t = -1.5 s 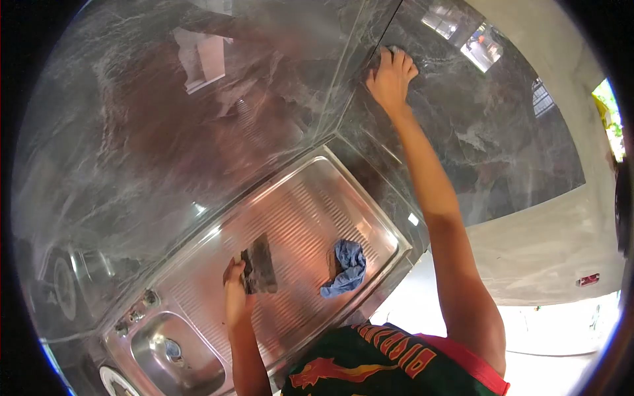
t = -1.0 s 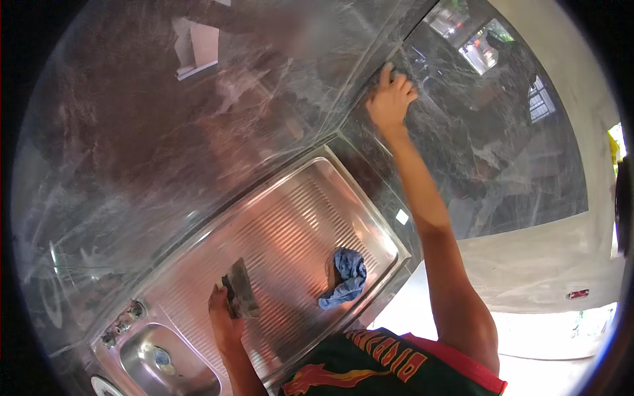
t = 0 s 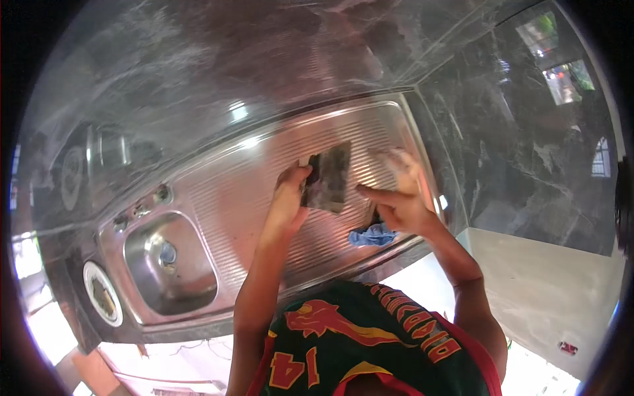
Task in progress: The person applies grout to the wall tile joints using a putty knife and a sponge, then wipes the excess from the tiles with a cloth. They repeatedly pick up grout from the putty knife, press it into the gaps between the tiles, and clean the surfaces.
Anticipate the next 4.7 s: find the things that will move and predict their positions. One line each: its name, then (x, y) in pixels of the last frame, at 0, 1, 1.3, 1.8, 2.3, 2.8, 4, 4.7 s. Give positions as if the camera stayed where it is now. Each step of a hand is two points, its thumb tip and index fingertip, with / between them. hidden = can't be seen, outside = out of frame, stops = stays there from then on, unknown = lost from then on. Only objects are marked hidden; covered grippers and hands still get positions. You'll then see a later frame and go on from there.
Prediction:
metal putty knife: (327, 178) (334, 190) (316, 183) (292, 180) (287, 182) (289, 185) (328, 179) (300, 179)
left hand: (310, 168)/(322, 160) (314, 173)/(318, 163) (299, 171)/(300, 162) (276, 172)/(283, 165) (273, 175)/(280, 169) (275, 177)/(282, 171) (311, 167)/(320, 157) (284, 173)/(290, 165)
right hand: (381, 195)/(362, 180) (382, 195)/(367, 175) (421, 136)/(423, 120) (491, 44)/(503, 32) (460, 62)/(473, 46) (479, 45)/(494, 28) (388, 190)/(367, 169) (462, 64)/(478, 51)

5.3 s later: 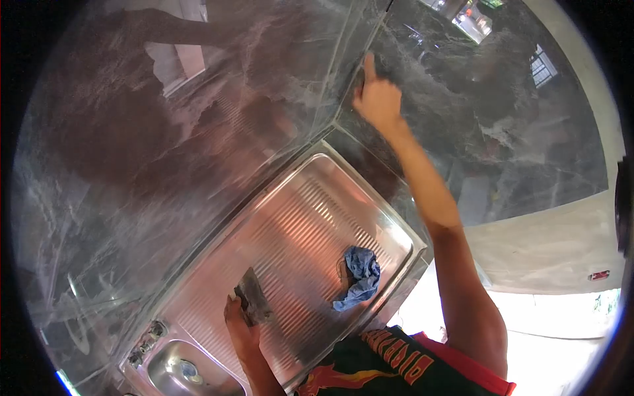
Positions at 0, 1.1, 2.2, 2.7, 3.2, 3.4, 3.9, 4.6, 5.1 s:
metal putty knife: (253, 298) (259, 302) (274, 308) (280, 307) (241, 315) (241, 318) (243, 325) (244, 336) (252, 356)
left hand: (237, 300)/(240, 289) (242, 303)/(247, 293) (263, 303)/(268, 288) (258, 306)/(257, 295) (225, 318)/(226, 306) (228, 321)/(228, 311) (231, 326)/(232, 317) (231, 338)/(233, 329) (238, 354)/(242, 350)
right hand: (359, 91)/(373, 56) (368, 48)/(386, 15) (334, 302)/(308, 300) (333, 296)/(316, 299) (337, 121)/(338, 120) (337, 107)/(335, 108) (352, 99)/(346, 99) (373, 53)/(358, 53) (425, 65)/(407, 18)

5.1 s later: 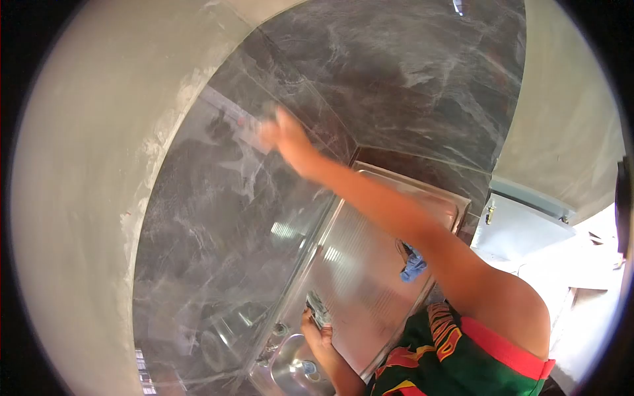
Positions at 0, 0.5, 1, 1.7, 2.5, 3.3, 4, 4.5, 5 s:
metal putty knife: (318, 311) (335, 313) (335, 321) (318, 322) (312, 320) (316, 320) (331, 340) (321, 381) outside
left hand: (308, 308)/(311, 306) (323, 309)/(327, 307) (324, 320)/(325, 312) (309, 322)/(312, 323) (304, 323)/(307, 324) (308, 318)/(311, 318) (322, 345)/(324, 334) (316, 389)/(314, 381) outside
right hand: (265, 145)/(269, 117) (358, 305)/(324, 299) (364, 312)/(331, 302) (357, 173)/(357, 174) (351, 149)/(354, 145) (320, 281)/(289, 263) (357, 334)/(323, 325) (330, 380)/(305, 385) outside

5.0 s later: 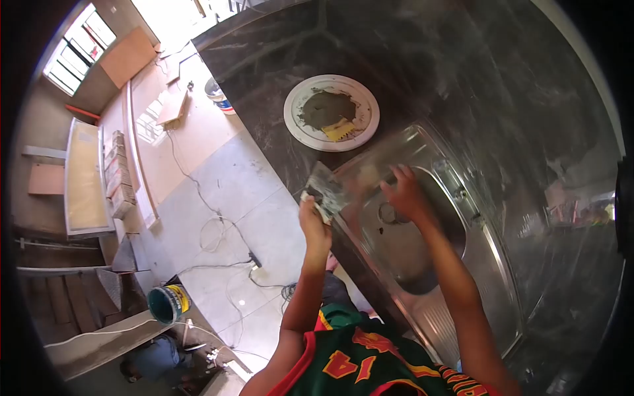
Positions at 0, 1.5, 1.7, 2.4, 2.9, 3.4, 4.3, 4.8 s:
metal putty knife: (325, 191) (317, 145) (317, 145) (354, 155) (494, 270) (503, 352) (505, 384) (506, 376)
yellow plastic spreader: (339, 130) (340, 93) (338, 106) (387, 146) (517, 307) (506, 363) (527, 370) (516, 373)
left hand: (311, 198)/(317, 188) (302, 149)/(307, 139) (304, 151)/(310, 141) (339, 156)/(348, 148) (489, 269)/(491, 257) (498, 350)/(500, 353) (504, 382)/(505, 382) (508, 370)/(507, 372)
right hand: (385, 185)/(392, 167) (350, 96)/(349, 93) (353, 108)/(349, 107) (393, 158)/(381, 139) (506, 305)/(510, 296) (503, 360)/(508, 349) (524, 367)/(528, 357) (513, 372)/(516, 364)

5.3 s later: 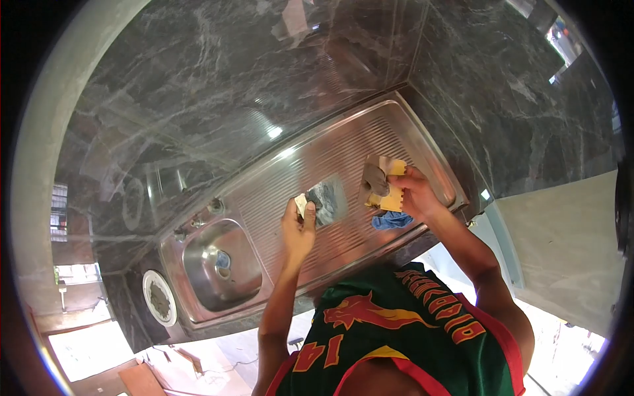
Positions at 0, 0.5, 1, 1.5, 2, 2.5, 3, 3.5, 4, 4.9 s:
metal putty knife: (323, 202) (343, 196) (330, 199) (342, 193) (309, 182) (344, 213) (328, 204) (323, 202) (299, 196) (286, 207)
yellow plastic spreader: (384, 183) (377, 188) (373, 177) (380, 174) (362, 191) (357, 189) (354, 199) (360, 196) (408, 90) (425, 4)
left hand: (314, 207)/(314, 204) (324, 198)/(330, 191) (315, 197)/(313, 188) (322, 192)/(323, 183) (300, 195)/(296, 190) (336, 219)/(331, 214) (312, 208)/(314, 198) (308, 200)/(308, 190) (284, 196)/(284, 187) (274, 210)/(278, 203)
right hand: (390, 180)/(378, 171) (376, 195)/(370, 178) (391, 194)/(372, 177) (386, 169)/(380, 157) (369, 196)/(367, 186) (364, 191)/(363, 186) (368, 213)/(353, 201) (376, 207)/(361, 201) (421, 105)/(409, 95) (432, 20)/(429, 15)

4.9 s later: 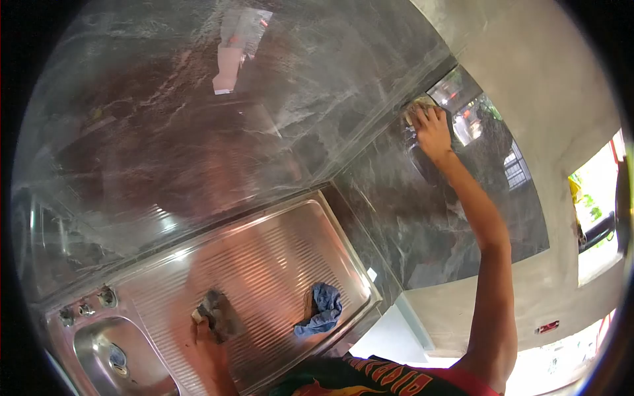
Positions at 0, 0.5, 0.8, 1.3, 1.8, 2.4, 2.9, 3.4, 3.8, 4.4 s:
metal putty knife: (218, 317) (273, 285) (307, 278) (280, 267) (234, 292) (263, 297) (325, 278) (328, 267) (287, 267) (259, 285)
yellow plastic spreader: (418, 108) (369, 198) (344, 273) (451, 103) (443, 95) (426, 121) (392, 259) (399, 255) (468, 89) (466, 77)
left hand: (204, 320)/(205, 309) (251, 290)/(250, 278) (292, 274)/(294, 260) (260, 269)/(259, 253) (216, 295)/(215, 281) (248, 302)/(246, 284) (304, 272)/(306, 253) (301, 261)/(288, 241) (266, 265)/(262, 246) (240, 285)/(233, 268)
right hand: (418, 126)/(416, 119) (389, 208)/(368, 200) (370, 282)/(352, 278) (453, 120)/(446, 103) (447, 108)/(446, 104) (441, 132)/(429, 120) (409, 274)/(394, 269) (412, 270)/(396, 265) (468, 109)/(461, 91) (464, 95)/(464, 91)

